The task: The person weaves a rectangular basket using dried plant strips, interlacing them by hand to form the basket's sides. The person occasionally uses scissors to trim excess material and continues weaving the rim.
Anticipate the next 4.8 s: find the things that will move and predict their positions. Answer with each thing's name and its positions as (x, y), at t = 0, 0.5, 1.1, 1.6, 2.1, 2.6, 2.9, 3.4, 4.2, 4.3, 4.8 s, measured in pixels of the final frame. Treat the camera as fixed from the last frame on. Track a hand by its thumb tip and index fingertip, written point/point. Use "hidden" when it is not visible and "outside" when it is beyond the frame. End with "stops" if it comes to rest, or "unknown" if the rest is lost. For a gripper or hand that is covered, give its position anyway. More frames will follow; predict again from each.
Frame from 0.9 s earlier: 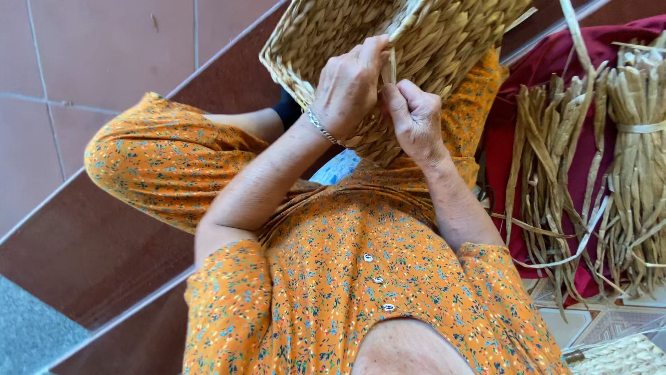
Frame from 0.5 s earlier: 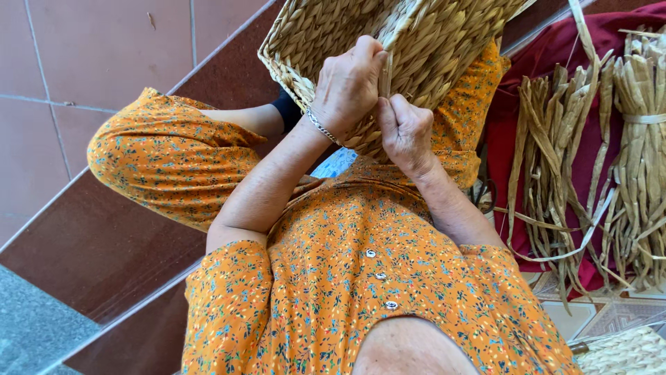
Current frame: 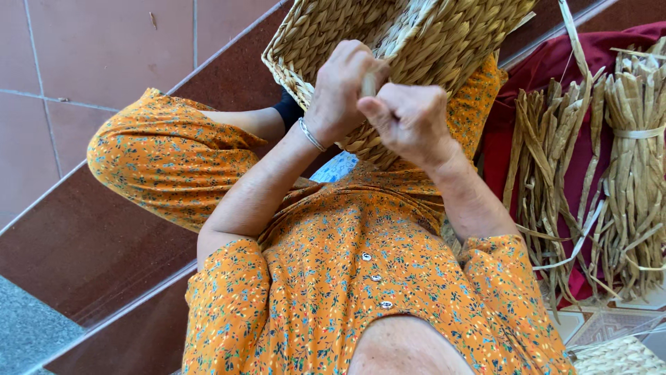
short dried plant strip: (369, 83) (367, 48) (376, 48) (376, 51) (376, 51) (388, 62) (385, 75) (382, 83) (375, 53) (372, 58) (367, 67)
left hand: (381, 71)/(373, 67) (363, 54)/(353, 21) (367, 54)/(369, 44) (367, 59)/(371, 45) (372, 59)/(376, 50) (371, 65)/(380, 51) (375, 85)/(382, 55) (366, 94)/(380, 56) (372, 54)/(371, 48) (368, 62)/(369, 53) (362, 71)/(358, 66)
right hand: (370, 93)/(386, 106) (386, 67)/(393, 29) (388, 68)/(398, 35) (389, 71)/(413, 32) (378, 76)/(390, 66) (392, 95)/(399, 98) (390, 110)/(395, 110) (384, 107)/(387, 109) (371, 61)/(378, 49) stops

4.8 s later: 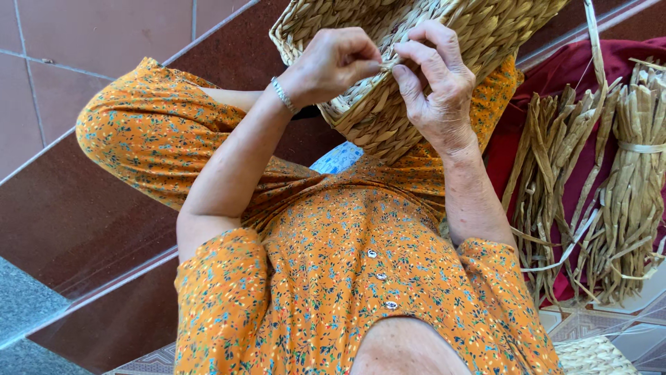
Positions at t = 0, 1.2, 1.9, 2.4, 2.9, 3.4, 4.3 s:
woven rectangular basket: (411, 54) (413, 54) (414, 52) (412, 52) (425, 46) (438, 50) (413, 49)
short dried plant strip: (386, 63) (393, 60) (391, 61) (392, 67) (383, 87) (384, 100) (358, 89)
left hand: (380, 67)/(377, 60) (382, 68)/(385, 55) (381, 67)/(382, 71) (391, 70)/(388, 60) (376, 86)/(386, 68) (381, 82)/(375, 84) (364, 57)/(348, 66)
right hand: (392, 64)/(400, 46) (392, 75)/(410, 71) (394, 75)/(404, 73) (398, 90)/(408, 92) (391, 99)/(402, 101) (387, 121)/(400, 119) (522, 154)/(522, 153)

